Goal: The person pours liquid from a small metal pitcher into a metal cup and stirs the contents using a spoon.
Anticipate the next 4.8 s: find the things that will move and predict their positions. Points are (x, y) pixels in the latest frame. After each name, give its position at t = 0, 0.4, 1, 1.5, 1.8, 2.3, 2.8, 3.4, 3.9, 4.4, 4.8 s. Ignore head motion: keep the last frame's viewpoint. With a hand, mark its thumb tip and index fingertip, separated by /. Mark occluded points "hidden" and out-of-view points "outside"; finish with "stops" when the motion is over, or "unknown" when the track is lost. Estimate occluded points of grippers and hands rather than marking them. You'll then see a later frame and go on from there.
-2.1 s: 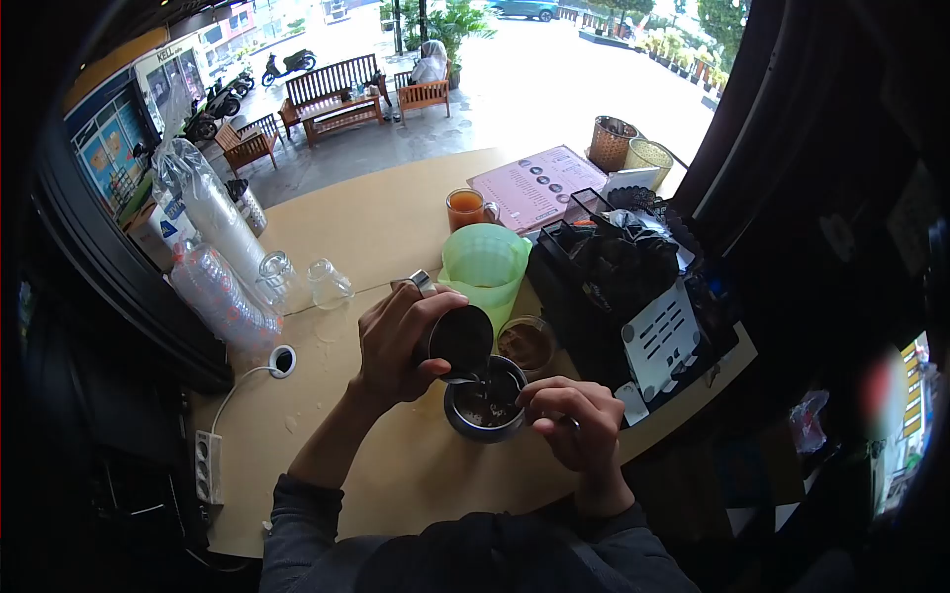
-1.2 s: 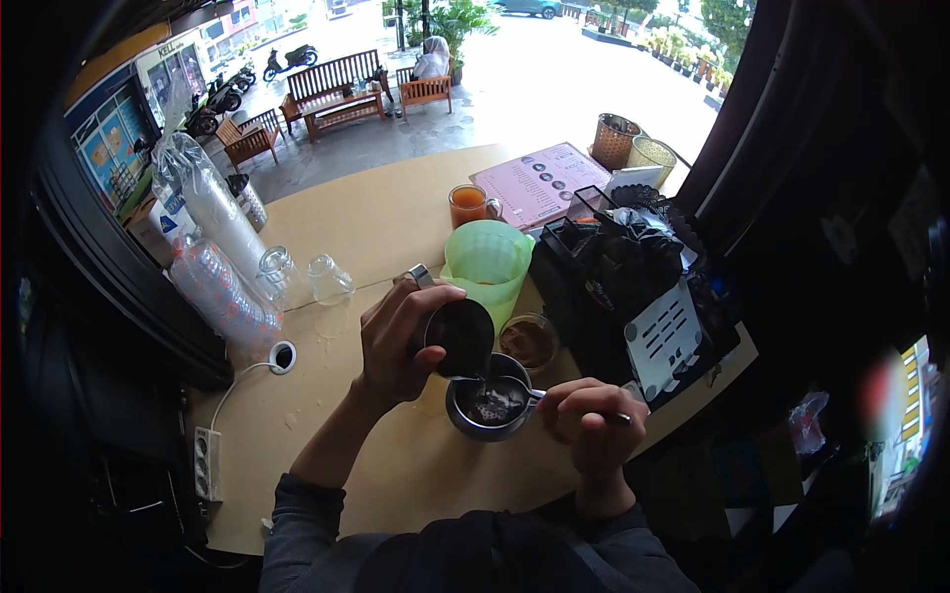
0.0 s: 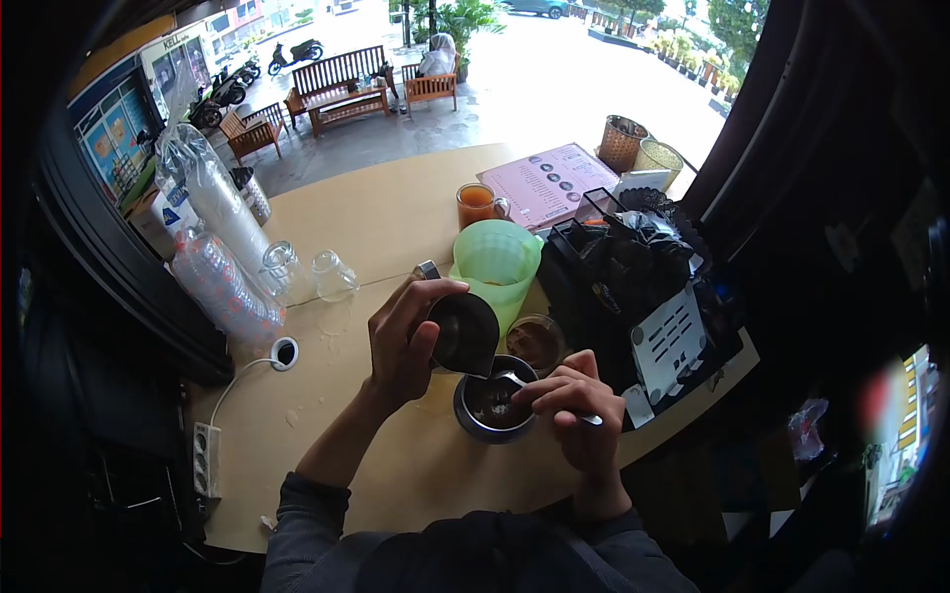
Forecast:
small metal pitcher: (457, 328) (478, 325) (490, 324) (492, 324) (475, 328) (468, 336) (462, 336) (465, 336) (469, 342) hidden hidden
metal spoon: (524, 385) (534, 391) (543, 391) (545, 390) (540, 396) (526, 401) (518, 389) (528, 381) (543, 381) (541, 385) (529, 386)
left hand: (427, 320)/(454, 283) (470, 340)/(480, 283) (504, 351)/(498, 284) (512, 355)/(501, 284) (480, 350)/(478, 285) (460, 349)/(464, 291) (451, 356)/(458, 295) (457, 361)/(462, 295) (473, 374)/(475, 304) unknown
right hand: (545, 430)/(540, 409) (579, 422)/(558, 411) (589, 423)/(567, 412) (586, 423)/(567, 413) (578, 423)/(563, 413) (572, 411)/(546, 412) (592, 381)/(555, 397) (592, 372)/(556, 386) (610, 378)/(568, 390) (609, 385)/(568, 392) (593, 370)/(557, 388)

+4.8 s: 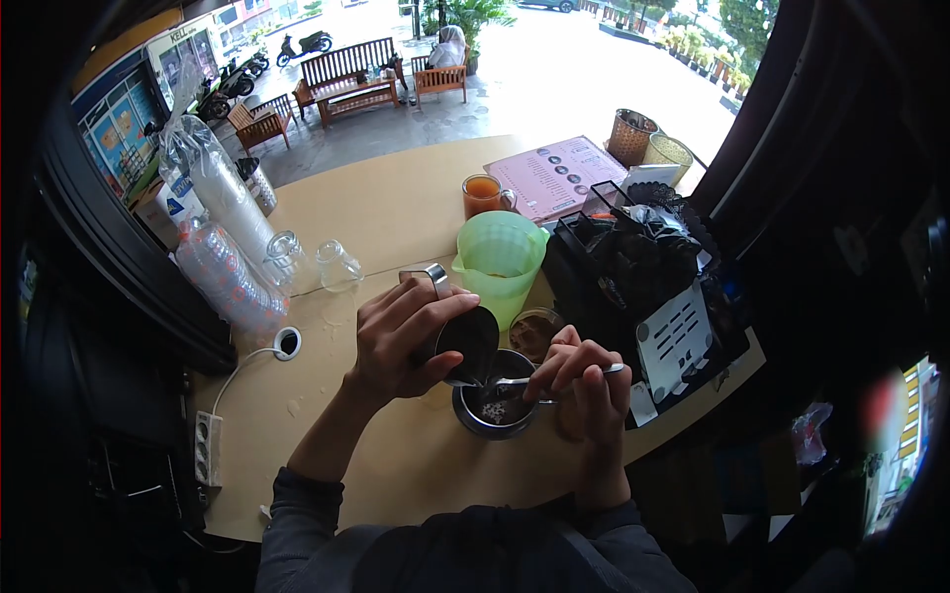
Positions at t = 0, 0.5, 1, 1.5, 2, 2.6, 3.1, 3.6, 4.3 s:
small metal pitcher: hidden hidden (461, 329) (468, 325) (469, 326) (470, 326) (474, 326) (487, 325) (476, 325)
right hand: (595, 367)/(557, 384) (596, 358)/(556, 379) (599, 369)/(560, 381) (573, 422)/(556, 410) (555, 440)/(538, 407) (580, 399)/(546, 407) (609, 396)/(565, 399) unknown

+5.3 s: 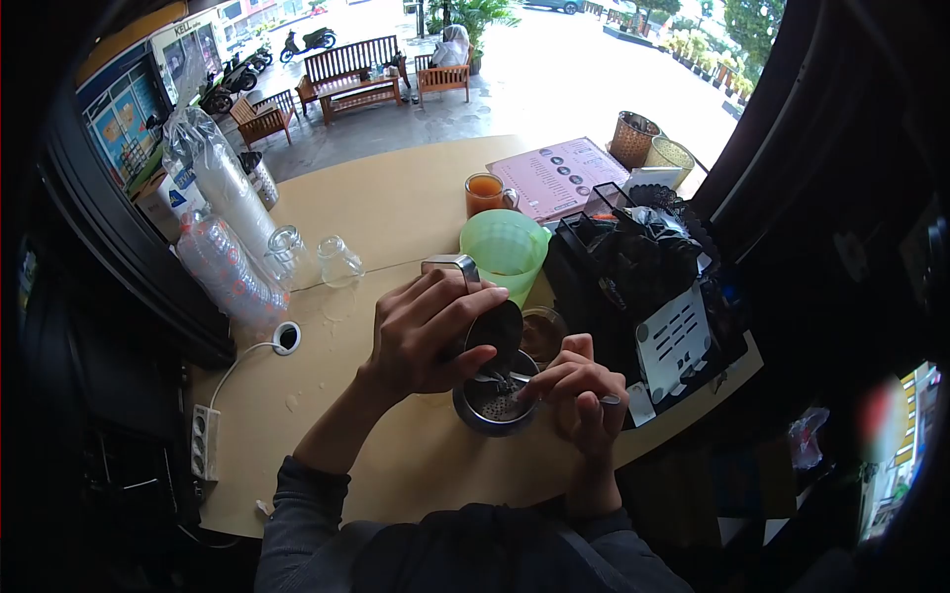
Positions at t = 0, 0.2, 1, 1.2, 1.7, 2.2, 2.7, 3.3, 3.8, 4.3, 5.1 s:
small metal pitcher: (484, 325) (484, 325) (485, 328) (483, 328) (453, 320) (444, 324) (448, 329) (471, 326) stops
metal spoon: (530, 380) (542, 381) (541, 386) (534, 390) (550, 387) (524, 377) (525, 383) (528, 388) (526, 390) (526, 388) (530, 408)
right hand: (588, 397)/(552, 399) (600, 389)/(563, 398) (607, 394)/(564, 397) (602, 398)/(557, 402) (631, 402)/(579, 402) (562, 409)/(543, 397) (584, 420)/(545, 399) (593, 416)/(547, 397) (595, 424)/(543, 402) (601, 416)/(549, 401) (515, 480)/(532, 436)

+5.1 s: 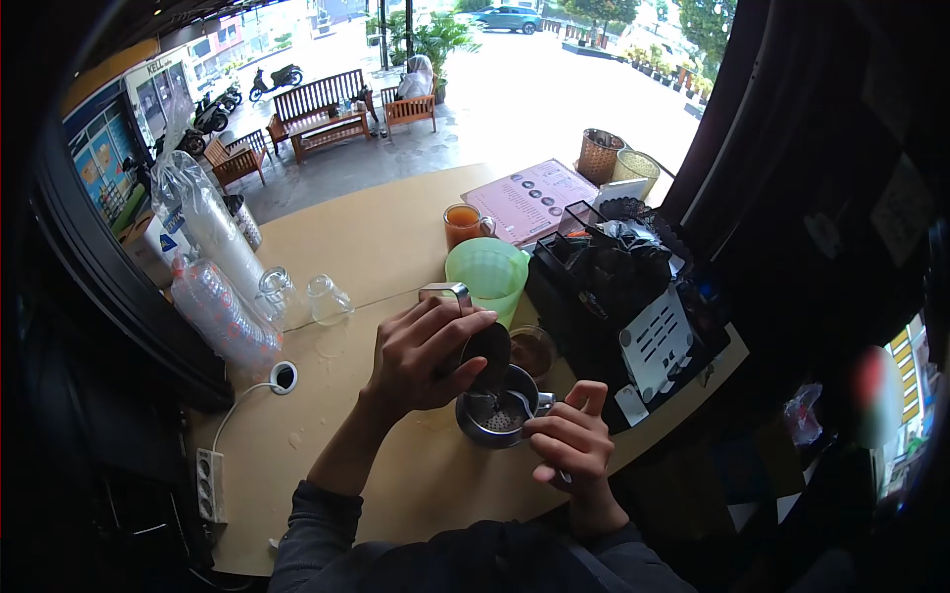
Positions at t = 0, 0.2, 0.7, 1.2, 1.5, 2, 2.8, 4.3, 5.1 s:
small metal pitcher: (473, 347) (474, 347) (479, 347) (482, 342) (482, 343) (481, 343) (481, 344) (431, 342) (430, 341)
left hand: (492, 357)/(488, 313) (494, 355)/(494, 314) (499, 356)/(503, 316) (502, 351)/(506, 311) (499, 351)/(503, 311) (499, 353)/(504, 315) (496, 353)/(503, 315) (405, 323)/(426, 316) (384, 332)/(381, 318)
right hand: (525, 479)/(534, 441) (524, 472)/(530, 433) (516, 467)/(531, 432) (529, 482)/(530, 440) (536, 469)/(535, 430) (544, 454)/(535, 421) (561, 448)/(540, 423) (562, 462)/(549, 435) (565, 463)/(552, 432)

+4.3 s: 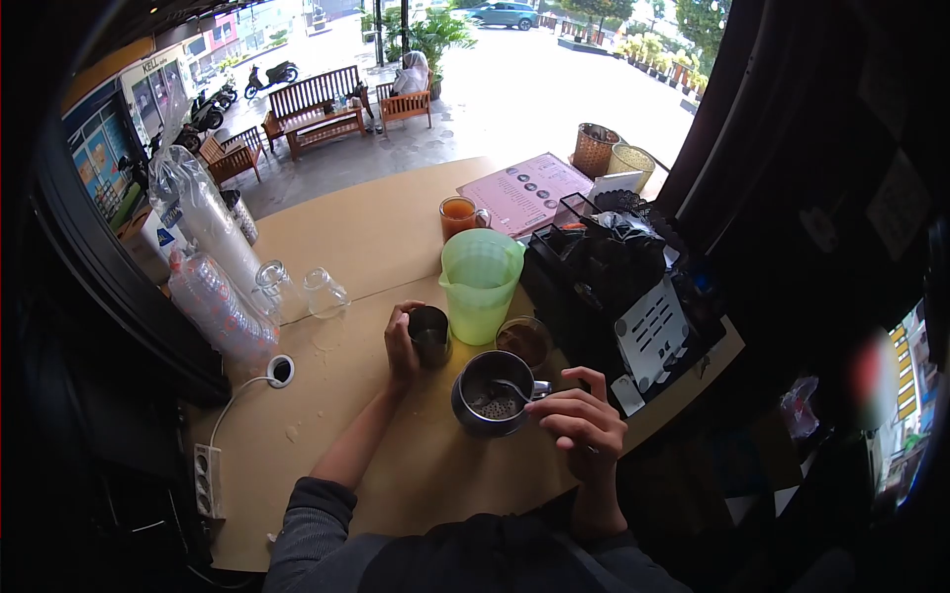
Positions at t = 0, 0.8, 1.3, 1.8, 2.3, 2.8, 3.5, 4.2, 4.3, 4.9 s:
metal spoon: (524, 397) (524, 398) (521, 404) (587, 385) (565, 351) (542, 338) (528, 334) (554, 338) (566, 339) (532, 385)
left hand: (401, 314)/(422, 308) (380, 323)/(378, 309) (494, 438)/(503, 351) (496, 435)/(500, 355) (491, 435)/(494, 356) (489, 437)/(494, 359) (490, 432)/(495, 358) stops
right hand: (559, 447)/(546, 421) (563, 448)/(549, 418) (571, 460)/(545, 427) (657, 432)/(620, 401) (589, 350)/(582, 350) (547, 337)/(550, 338) (532, 335)/(538, 334) (604, 332)/(581, 340) (627, 336)/(601, 341) (579, 419)/(560, 400)

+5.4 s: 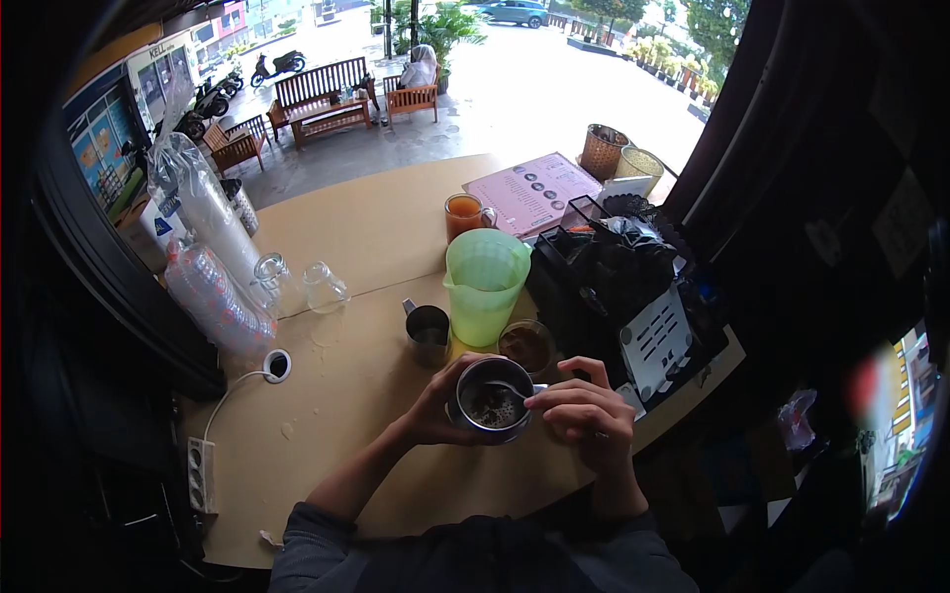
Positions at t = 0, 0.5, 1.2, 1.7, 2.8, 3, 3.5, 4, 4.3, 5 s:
small metal pitcher: (427, 332) (427, 332) (429, 332) (428, 329) (444, 332) stops
left hand: (495, 438)/(497, 361) (495, 438)/(497, 362) (451, 351)/(406, 319) (449, 356)/(416, 317) (466, 358)/(428, 295) (463, 355)/(430, 296) (459, 352)/(435, 297) (456, 352)/(434, 301) (461, 353)/(436, 299) (465, 355)/(435, 293)
right hand: (553, 434)/(546, 415) (546, 439)/(545, 419) (532, 427)/(538, 411) (533, 427)/(539, 412) (552, 419)/(544, 406) (540, 419)/(545, 408) (541, 418)/(545, 407) (539, 420)/(544, 408) (540, 419)/(543, 404) (602, 401)/(551, 398)

